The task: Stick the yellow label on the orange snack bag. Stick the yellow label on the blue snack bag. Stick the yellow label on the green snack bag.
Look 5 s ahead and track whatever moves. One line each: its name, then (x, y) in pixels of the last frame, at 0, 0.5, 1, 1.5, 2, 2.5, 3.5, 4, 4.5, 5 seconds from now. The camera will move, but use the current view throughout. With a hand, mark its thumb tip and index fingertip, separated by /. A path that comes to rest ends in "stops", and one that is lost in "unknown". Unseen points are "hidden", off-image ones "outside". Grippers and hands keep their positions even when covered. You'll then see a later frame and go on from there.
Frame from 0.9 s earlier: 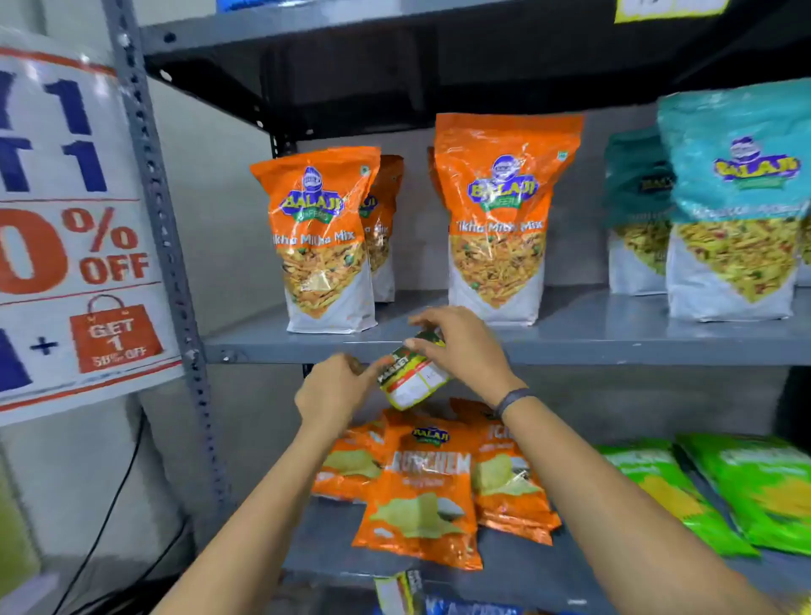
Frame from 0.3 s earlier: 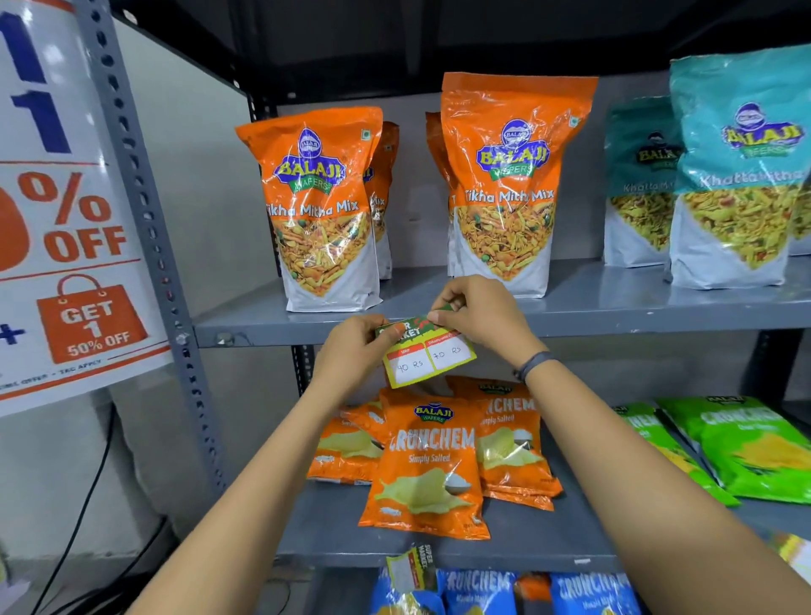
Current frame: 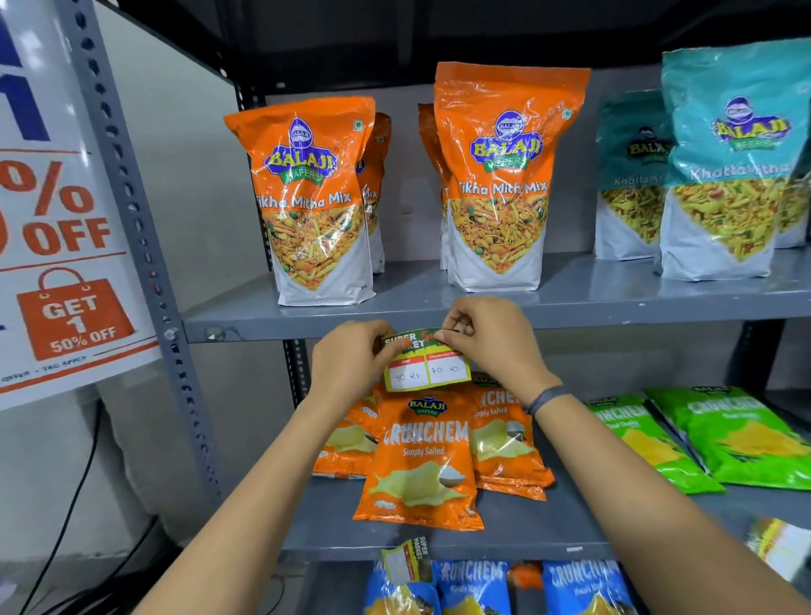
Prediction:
yellow price label: (424, 361) (424, 339) (430, 338) (391, 343) stops
yellow price label: (779, 545) (779, 545) (779, 545) (779, 545) (779, 545) (779, 545) (779, 545) (779, 545) (760, 559) (784, 584)
left hand: (409, 335)/(392, 342) (408, 311)/(388, 327) (420, 310)/(393, 303) (693, 282)/(676, 289) outside outside outside (794, 433)/(775, 460) (753, 570)/(763, 590) (753, 560)/(740, 579)
right hand: (435, 332)/(446, 332) (439, 311)/(451, 313) (442, 310)/(454, 311) (775, 285)/(769, 286) outside outside outside outside (747, 528)/(732, 507) (780, 555)/(789, 549)

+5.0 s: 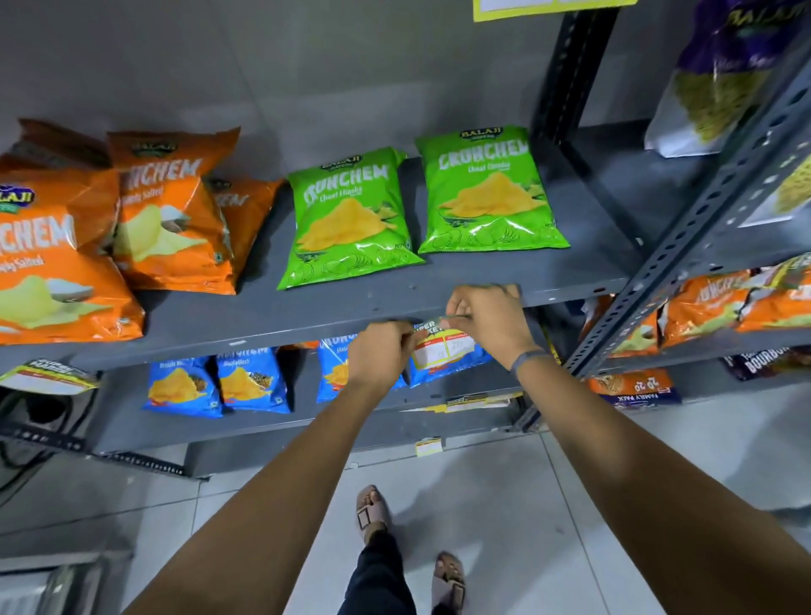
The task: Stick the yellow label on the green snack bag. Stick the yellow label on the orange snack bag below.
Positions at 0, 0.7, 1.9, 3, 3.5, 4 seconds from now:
yellow price label: (440, 344) (443, 324) (403, 334) stops
yellow price label: (48, 378) (48, 378) (48, 378) (86, 402) (82, 382) (82, 382)
left hand: (421, 327)/(409, 343) (422, 316)/(401, 331) outside (69, 385)/(54, 390) (67, 367)/(54, 375) (75, 359)/(44, 368)
right hand: (439, 322)/(451, 315) (453, 312)/(462, 311) (107, 399)/(109, 387) (94, 379)/(107, 381) (109, 371)/(113, 377) (106, 358)/(121, 352)

